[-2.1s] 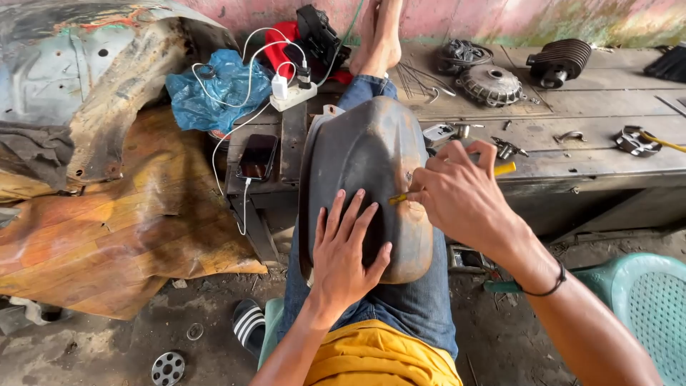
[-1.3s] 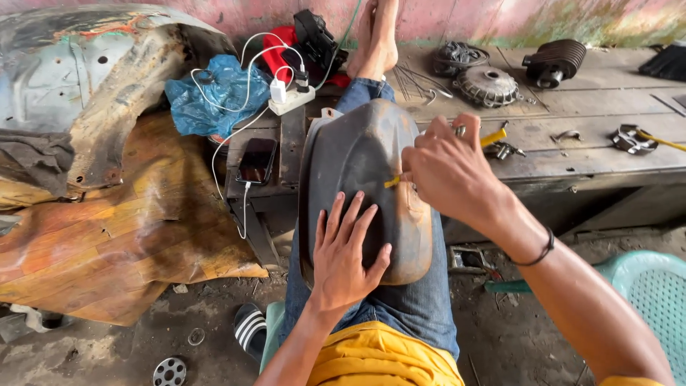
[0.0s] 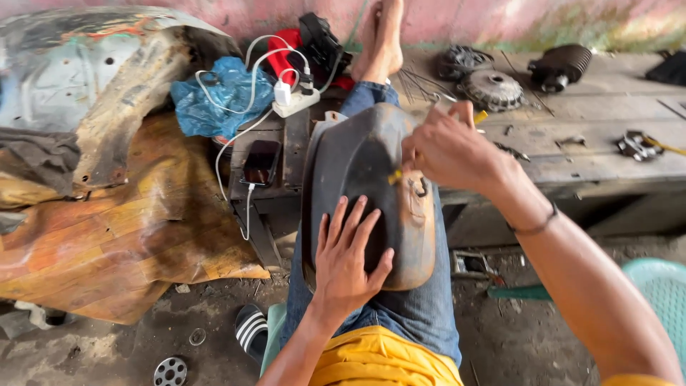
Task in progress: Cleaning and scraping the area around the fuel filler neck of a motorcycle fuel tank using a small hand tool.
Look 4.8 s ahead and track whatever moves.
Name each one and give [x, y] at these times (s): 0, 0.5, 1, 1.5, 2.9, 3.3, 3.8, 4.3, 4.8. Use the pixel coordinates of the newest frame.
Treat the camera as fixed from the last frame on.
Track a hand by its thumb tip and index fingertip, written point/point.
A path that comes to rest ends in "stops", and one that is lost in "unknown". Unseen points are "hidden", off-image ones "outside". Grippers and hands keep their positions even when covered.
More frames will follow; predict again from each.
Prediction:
rusty dark gray motorcycle fuel tank: [370, 196] [366, 198] [371, 197] [383, 187] [403, 193] [402, 198] [387, 177] [358, 182] [363, 188]
small yellow-handled wire brush: [438, 146] [432, 154] [512, 153] [519, 206] [482, 217] [476, 225] [449, 212] [416, 223] [415, 211]
left hand: [390, 250]/[380, 211] [389, 251]/[378, 211] [394, 260]/[379, 214] [428, 260]/[418, 202] [405, 197]/[415, 163] [392, 184]/[390, 139] [398, 238]/[381, 187] [385, 246]/[389, 216] [391, 244]/[399, 219]
right hand: [410, 171]/[418, 169] [399, 177]/[408, 174] [508, 158]/[509, 151] [520, 197]/[517, 195] [482, 219]/[483, 195] [474, 229]/[475, 200] [441, 218]/[447, 197] [412, 229]/[411, 213] [412, 212]/[405, 201]

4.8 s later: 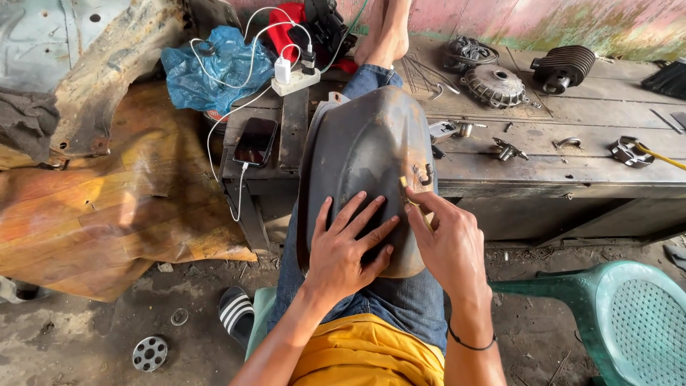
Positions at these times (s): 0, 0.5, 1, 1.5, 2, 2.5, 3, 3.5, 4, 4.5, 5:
small yellow-handled wire brush: [419, 210] [427, 218] [426, 221] [426, 222] [427, 230] [431, 232] [429, 232] [427, 230] [427, 236] [427, 232] [426, 224]
right hand: [416, 212]/[409, 200] [420, 213]/[414, 207] [421, 218]/[414, 208] [417, 222]/[414, 208] [419, 230]/[417, 215] [421, 230]/[419, 216] [421, 230]/[419, 216] [418, 227]/[416, 215] [417, 231]/[413, 226] [416, 228]/[413, 219] [415, 220]/[414, 207]

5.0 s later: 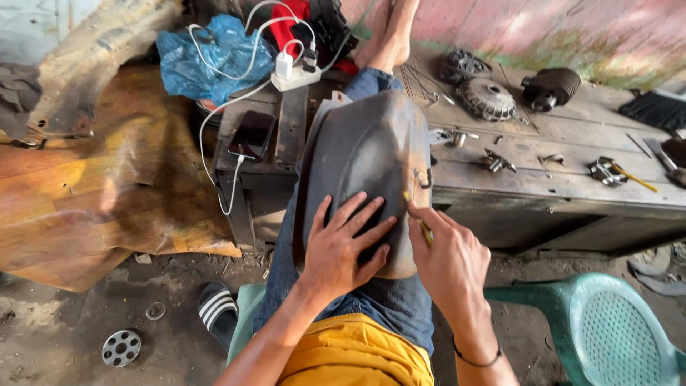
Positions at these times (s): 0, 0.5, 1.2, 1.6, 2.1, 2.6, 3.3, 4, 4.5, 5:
small yellow-handled wire brush: [424, 228] [422, 228] [421, 216] [426, 217] [425, 216] [425, 214] [427, 236] [439, 213] [427, 215] [431, 205]
left hand: [387, 247]/[392, 218] [384, 249]/[391, 221] [386, 245]/[397, 221] [385, 247]/[394, 220] [385, 251]/[393, 222] [386, 249]/[394, 221] [390, 251]/[398, 223] [396, 248]/[408, 224] [395, 247]/[406, 223] [394, 250]/[401, 223]
right hand: [415, 224]/[414, 211] [414, 221]/[414, 207] [409, 206]/[407, 197] [417, 211]/[417, 197] [416, 210]/[416, 196] [418, 210]/[417, 194] [421, 231]/[421, 216] [430, 206]/[426, 195] [416, 210]/[409, 197] [417, 196]/[418, 185]

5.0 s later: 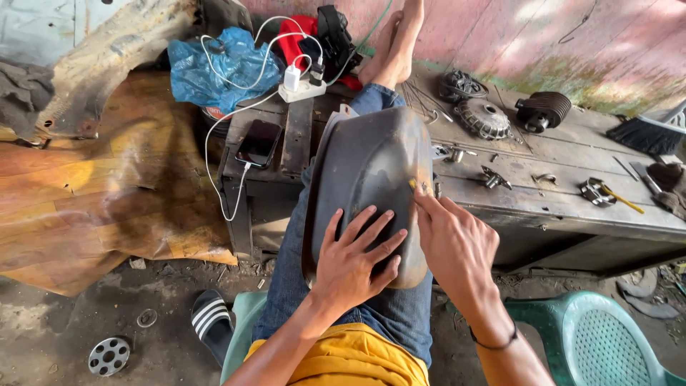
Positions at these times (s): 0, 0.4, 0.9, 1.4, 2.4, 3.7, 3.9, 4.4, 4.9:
small yellow-handled wire brush: [433, 216] [438, 213] [433, 218] [438, 228] [433, 246] [436, 241] [432, 225] [430, 223] [435, 215]
right hand: [421, 206]/[421, 196] [429, 203]/[427, 192] [424, 209]/[417, 203] [428, 217]/[423, 214] [421, 243]/[418, 229] [426, 233]/[420, 235] [421, 218]/[414, 214] [417, 217]/[415, 206] [424, 210]/[423, 197]

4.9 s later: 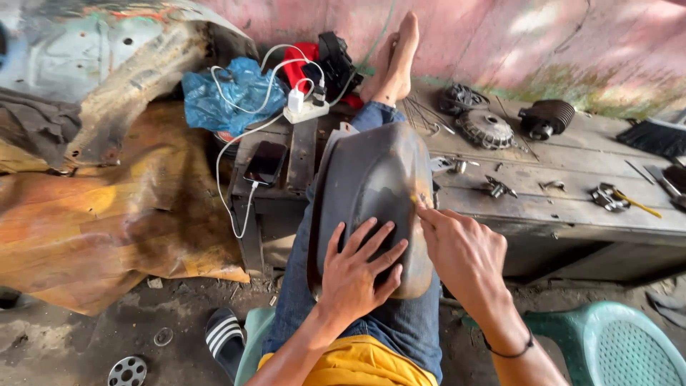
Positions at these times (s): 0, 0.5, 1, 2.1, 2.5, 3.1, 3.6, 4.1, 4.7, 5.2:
small yellow-handled wire brush: [437, 227] [439, 237] [437, 258] [438, 231] [436, 239] [448, 256] [439, 256] [432, 244] [444, 226] [445, 238]
left hand: [399, 267]/[404, 242] [399, 265]/[411, 244] [403, 268]/[415, 247] [404, 267]/[414, 246] [403, 266]/[413, 244] [404, 271]/[416, 250] [405, 270]/[413, 248] stops
right hand: [426, 223]/[425, 211] [431, 228]/[423, 227] [427, 254]/[425, 251] [431, 223]/[419, 215] [426, 232]/[418, 224] [435, 249]/[432, 244] [427, 248]/[425, 243] [422, 231]/[419, 227] [432, 216]/[427, 211] [435, 234]/[426, 227]

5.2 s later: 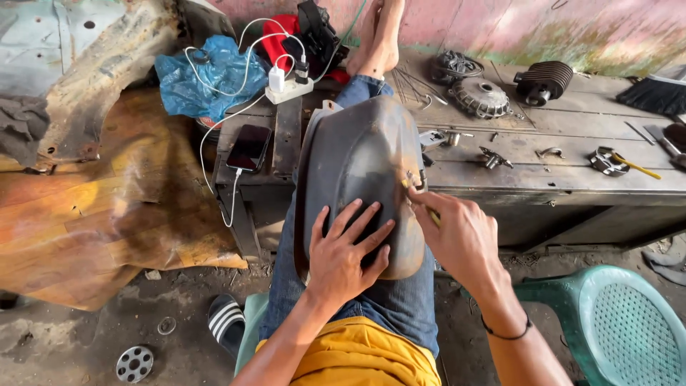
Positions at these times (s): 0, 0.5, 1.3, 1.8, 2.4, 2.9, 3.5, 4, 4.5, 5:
small yellow-handled wire brush: [431, 211] [424, 213] [424, 209] [424, 196] [428, 186] [425, 189] [413, 185] [424, 185] [429, 196] [426, 231]
right hand: [420, 208]/[412, 201] [412, 207]/[407, 200] [413, 201]/[407, 196] [414, 191]/[407, 185] [422, 180]/[414, 174] [418, 187]/[410, 184] [400, 183]/[397, 182] [415, 175]/[408, 172] [415, 185]/[411, 181] [418, 224]/[410, 219]

